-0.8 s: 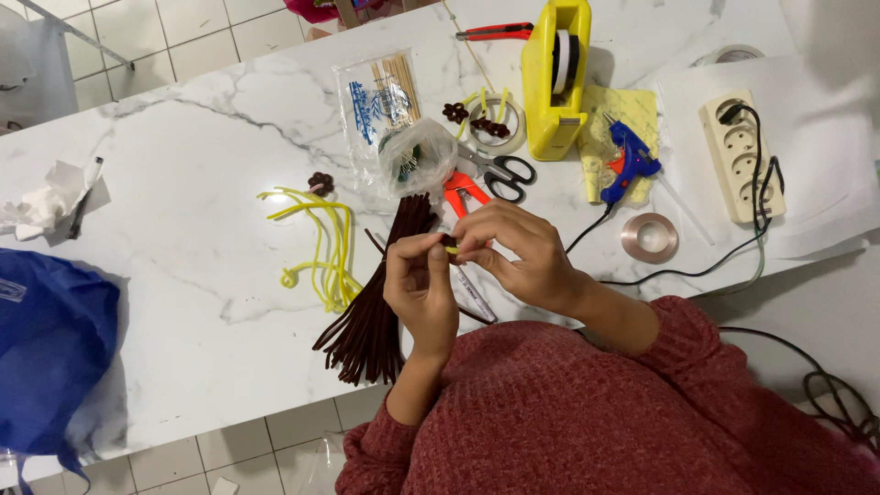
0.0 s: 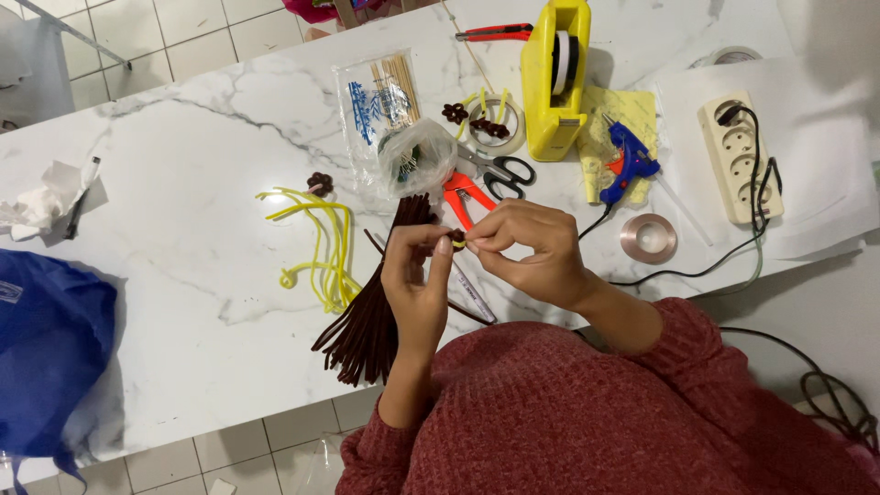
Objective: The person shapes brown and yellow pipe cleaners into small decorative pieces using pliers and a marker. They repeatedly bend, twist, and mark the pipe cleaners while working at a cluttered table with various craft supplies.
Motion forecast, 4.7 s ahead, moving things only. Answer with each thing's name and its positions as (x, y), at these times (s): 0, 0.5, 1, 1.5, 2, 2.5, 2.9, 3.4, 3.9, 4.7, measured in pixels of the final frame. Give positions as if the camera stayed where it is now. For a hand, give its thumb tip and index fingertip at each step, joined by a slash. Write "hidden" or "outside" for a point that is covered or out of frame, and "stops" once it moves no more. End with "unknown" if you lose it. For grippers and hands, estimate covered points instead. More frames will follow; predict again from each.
small brown and yellow pipe cleaner flower: (458, 239) (458, 238) (456, 267) (450, 263) (455, 256) (464, 255) (466, 268) (464, 278) (455, 260) (457, 255)
left hand: (447, 237)/(445, 231) (464, 245)/(461, 242) (470, 269)/(455, 249) (464, 271)/(445, 248) (458, 263)/(446, 260) (454, 257)/(449, 253) (462, 267)/(457, 270) (460, 273)/(456, 284) (446, 259)/(442, 266) (453, 257)/(447, 264)
right hand: (468, 234)/(481, 255) (471, 238)/(482, 263) (471, 263)/(483, 284) (469, 259)/(456, 270) (466, 258)/(458, 261) (472, 249)/(467, 251) (482, 271)/(479, 274) (478, 283)/(478, 286) (466, 274)/(467, 277) (466, 263)/(472, 265)

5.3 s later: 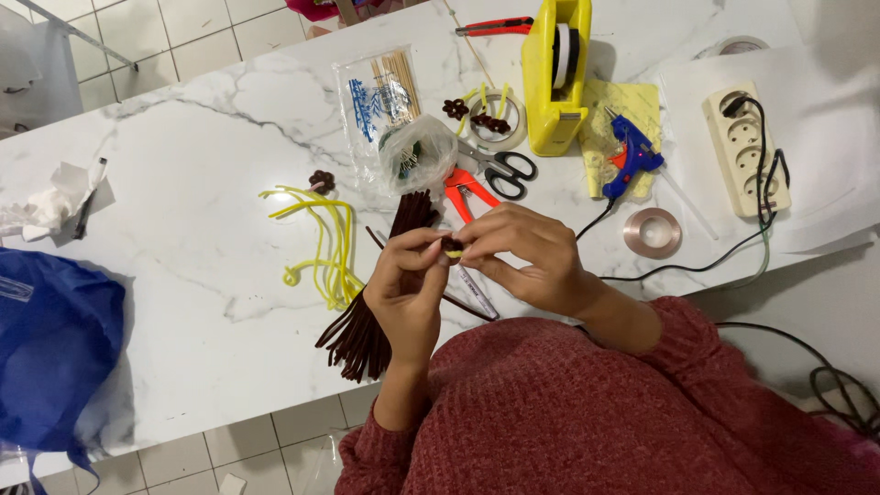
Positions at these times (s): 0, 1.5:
left hand: (443, 247)/(441, 252) (465, 254)/(445, 242)
right hand: (458, 255)/(461, 257) (473, 234)/(468, 239)

